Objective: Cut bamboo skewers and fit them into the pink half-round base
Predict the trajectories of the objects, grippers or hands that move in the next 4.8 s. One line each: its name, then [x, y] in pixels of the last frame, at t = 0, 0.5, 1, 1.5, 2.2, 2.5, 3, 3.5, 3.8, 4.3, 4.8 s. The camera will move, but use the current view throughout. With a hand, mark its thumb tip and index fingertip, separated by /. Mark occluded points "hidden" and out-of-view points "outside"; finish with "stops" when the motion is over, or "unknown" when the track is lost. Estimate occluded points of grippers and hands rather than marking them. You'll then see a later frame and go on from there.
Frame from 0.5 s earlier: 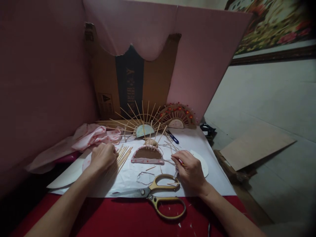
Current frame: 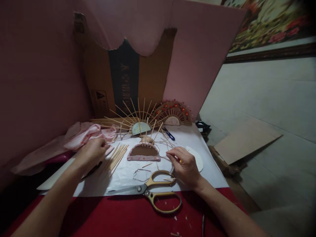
pink half-round cardboard base with skewers: [144, 153] [144, 153] [145, 152] [149, 157] [150, 159] [150, 159] [150, 160] [151, 159] [150, 159] [141, 146] [142, 155]
short bamboo skewer: [170, 158] [157, 137] [168, 137] [167, 140] [168, 141] [167, 142] [167, 142] [164, 140] [167, 138] [163, 139] [161, 138]
left hand: [112, 146]/[106, 149] [146, 142]/[145, 146] [139, 156]/[137, 148] [143, 159]/[142, 149] [144, 162]/[143, 150] [144, 161]/[143, 150] [145, 161]/[144, 149] [145, 161]/[144, 150] [144, 161]/[143, 149] [136, 152]/[133, 143] [138, 161]/[143, 152]
right hand: [168, 155]/[166, 157] [148, 152]/[150, 154] [160, 143]/[162, 146] [162, 141]/[163, 146] [163, 141]/[165, 147] [162, 142]/[165, 147] [162, 143]/[166, 147] [162, 142]/[163, 147] [163, 142]/[163, 146] [161, 150]/[162, 151] [158, 147]/[160, 149]

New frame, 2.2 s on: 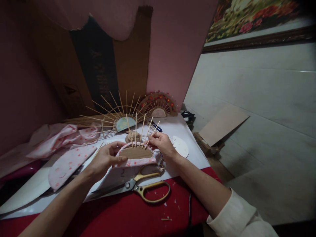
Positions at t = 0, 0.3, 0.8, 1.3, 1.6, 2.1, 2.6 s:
pink half-round cardboard base with skewers: [136, 155] [136, 155] [137, 155] [136, 154] [136, 154] [125, 143] [128, 152]
short bamboo skewer: [153, 134] [152, 135] [153, 135] [149, 134] [152, 131] [148, 133] [146, 132]
left hand: [129, 159]/[128, 147] [130, 158]/[128, 146] [130, 158]/[129, 146] [130, 157]/[129, 146] [129, 158]/[128, 146] [119, 150]/[116, 141] [123, 159]/[127, 149]
right hand: [147, 135]/[150, 140] [147, 135]/[151, 140] [147, 136]/[152, 140] [146, 136]/[149, 141] [148, 136]/[148, 140] [147, 143]/[149, 145] [143, 141]/[146, 143]

